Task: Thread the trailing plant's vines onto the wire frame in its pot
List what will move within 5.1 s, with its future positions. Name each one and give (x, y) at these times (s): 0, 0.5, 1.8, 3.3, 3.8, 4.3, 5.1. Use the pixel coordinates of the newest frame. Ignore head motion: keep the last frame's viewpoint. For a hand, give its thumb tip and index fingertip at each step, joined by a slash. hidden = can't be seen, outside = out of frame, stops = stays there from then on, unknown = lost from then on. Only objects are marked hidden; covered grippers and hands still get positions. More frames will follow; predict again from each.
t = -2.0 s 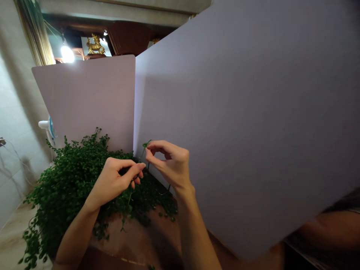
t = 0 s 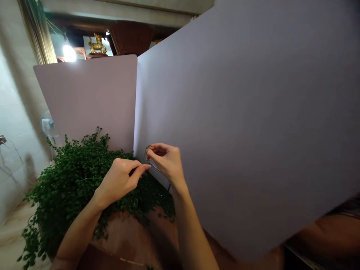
green leafy vine sprig: (145, 160) (135, 155) (115, 154) (116, 152) (114, 151) (116, 152) (111, 150)
left hand: (149, 166)/(143, 179) (140, 154)/(140, 163) (132, 153)/(127, 153) (128, 149)/(124, 149) (127, 148)/(123, 148) (127, 149)/(124, 149) (119, 144)/(118, 142)
right hand: (147, 152)/(147, 153) (149, 149)/(149, 151) (154, 158)/(150, 157) (146, 166)/(140, 169) (152, 162)/(145, 164) (150, 164)/(143, 166) (145, 170)/(135, 171)

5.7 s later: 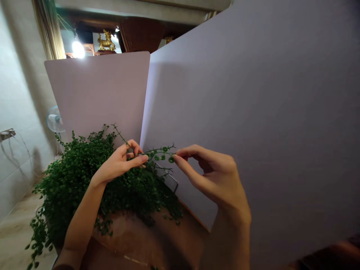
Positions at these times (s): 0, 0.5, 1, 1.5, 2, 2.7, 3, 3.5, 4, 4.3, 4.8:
left hand: (147, 157)/(137, 156) (140, 144)/(135, 142) (136, 138)/(135, 141) (146, 148)/(135, 146) (147, 148)/(136, 143) (157, 157)/(139, 153) (149, 155)/(135, 149) (137, 144)/(132, 138) (131, 138)/(134, 142) (138, 144)/(128, 150) (144, 150)/(142, 147)
right hand: (176, 159)/(177, 161) (176, 163)/(175, 165) (172, 164)/(169, 167) (171, 154)/(171, 156) (169, 154)/(169, 155) (165, 152)/(165, 154) (170, 151)/(169, 153) (157, 156)/(158, 159) (158, 160)/(159, 157) (167, 153)/(167, 155) (180, 146)/(177, 149)

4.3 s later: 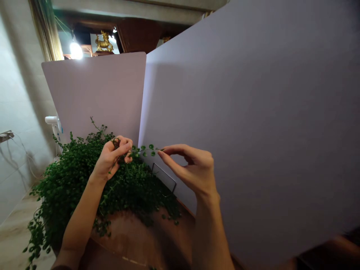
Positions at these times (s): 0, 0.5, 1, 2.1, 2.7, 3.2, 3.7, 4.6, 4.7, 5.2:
green leafy vine sprig: (128, 150) (137, 149) (134, 151) (139, 152) (101, 146) (122, 148) (127, 151) (131, 153) stops
left hand: (133, 145)/(123, 150) (140, 150)/(138, 147) (139, 152)/(135, 151) (143, 156)/(140, 155) (117, 147)/(108, 145) (131, 149)/(126, 149) (137, 153)/(132, 151) (141, 156)/(134, 155) stops
right hand: (162, 153)/(162, 155) (175, 146)/(172, 149) (171, 148)/(171, 150) (160, 146)/(159, 147) (182, 141)/(178, 142) (152, 156)/(157, 161) (162, 162)/(151, 157) (164, 166)/(163, 166) (162, 169)/(161, 167) (164, 167)/(167, 169)

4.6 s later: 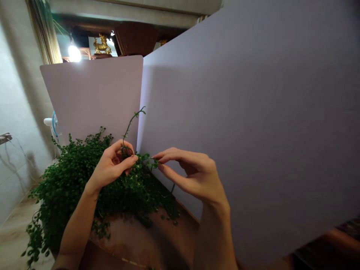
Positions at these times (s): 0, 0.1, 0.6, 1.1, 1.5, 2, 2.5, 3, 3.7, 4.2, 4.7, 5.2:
green leafy vine sprig: (129, 154) (129, 155) (128, 154) (116, 153) (127, 149) (133, 152) (134, 154) (135, 154) (140, 154) (137, 155) (111, 149) (129, 149)
left hand: (139, 157)/(132, 156) (138, 156)/(131, 155) (136, 157)/(129, 155) (125, 155)/(123, 155) (135, 152)/(131, 152) (141, 157)/(138, 156) (143, 161)/(140, 160) (143, 162)/(139, 161) (144, 161)/(142, 163) (142, 160)/(140, 163) (122, 155)/(119, 155) (138, 155)/(135, 155)
right hand: (162, 167)/(160, 167) (159, 169)/(159, 168) (162, 168)/(164, 169) (174, 151)/(173, 152) (146, 158)/(152, 163) (152, 155)/(150, 154) (154, 155)/(156, 149) (161, 154)/(160, 151) (163, 148)/(163, 149) (164, 147)/(163, 147) (197, 142)/(198, 142) (146, 159)/(150, 154)

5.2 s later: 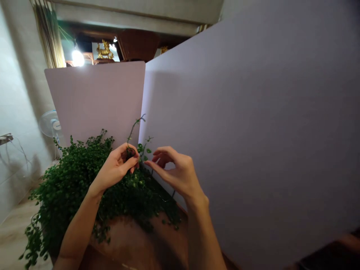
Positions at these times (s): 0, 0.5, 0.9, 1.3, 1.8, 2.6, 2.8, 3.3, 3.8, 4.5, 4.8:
green leafy vine sprig: (132, 152) (136, 156) (137, 156) (136, 157) (140, 159) (142, 162) (124, 153) (141, 158) (143, 159) (147, 160) (146, 159)
left hand: (141, 158)/(138, 158) (143, 160)/(139, 160) (144, 162)/(140, 161) (144, 162)/(140, 162) (147, 168)/(144, 167) (145, 172)/(143, 172) (134, 162)/(131, 161) (145, 167)/(144, 165) (147, 168)/(146, 165) (157, 174)/(152, 169) (157, 172)/(150, 168)
right hand: (148, 163)/(152, 158) (161, 162)/(164, 165) (160, 165)/(157, 163) (156, 163)/(156, 162) (160, 158)/(160, 161) (167, 152)/(165, 153) (175, 151)/(177, 154) (155, 168)/(159, 172) (157, 169)/(151, 169) (163, 163)/(164, 167) (167, 154)/(166, 156)

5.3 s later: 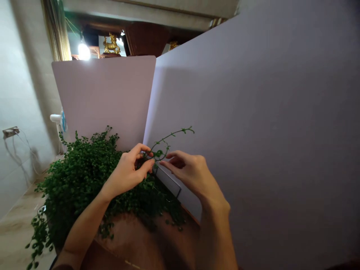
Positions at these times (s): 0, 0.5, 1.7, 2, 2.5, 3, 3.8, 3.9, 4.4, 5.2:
green leafy vine sprig: (150, 155) (153, 156) (153, 157) (152, 156) (154, 153) (155, 154) (154, 159) (155, 159) (155, 162) (151, 156)
left hand: (155, 160)/(151, 156) (157, 163)/(153, 158) (158, 165)/(154, 160) (159, 166)/(155, 161) (161, 161)/(159, 166) (162, 160)/(156, 166) (160, 161)/(157, 168) (162, 162)/(157, 168) (163, 163)/(157, 169) (160, 161)/(157, 164)
right hand: (161, 162)/(166, 163) (166, 167)/(159, 162) (164, 170)/(161, 171) (163, 171)/(161, 176) (162, 164)/(162, 167) (161, 158)/(161, 161) (163, 163)/(160, 149) (168, 164)/(166, 146) (171, 173)/(163, 162) (165, 157)/(168, 155)

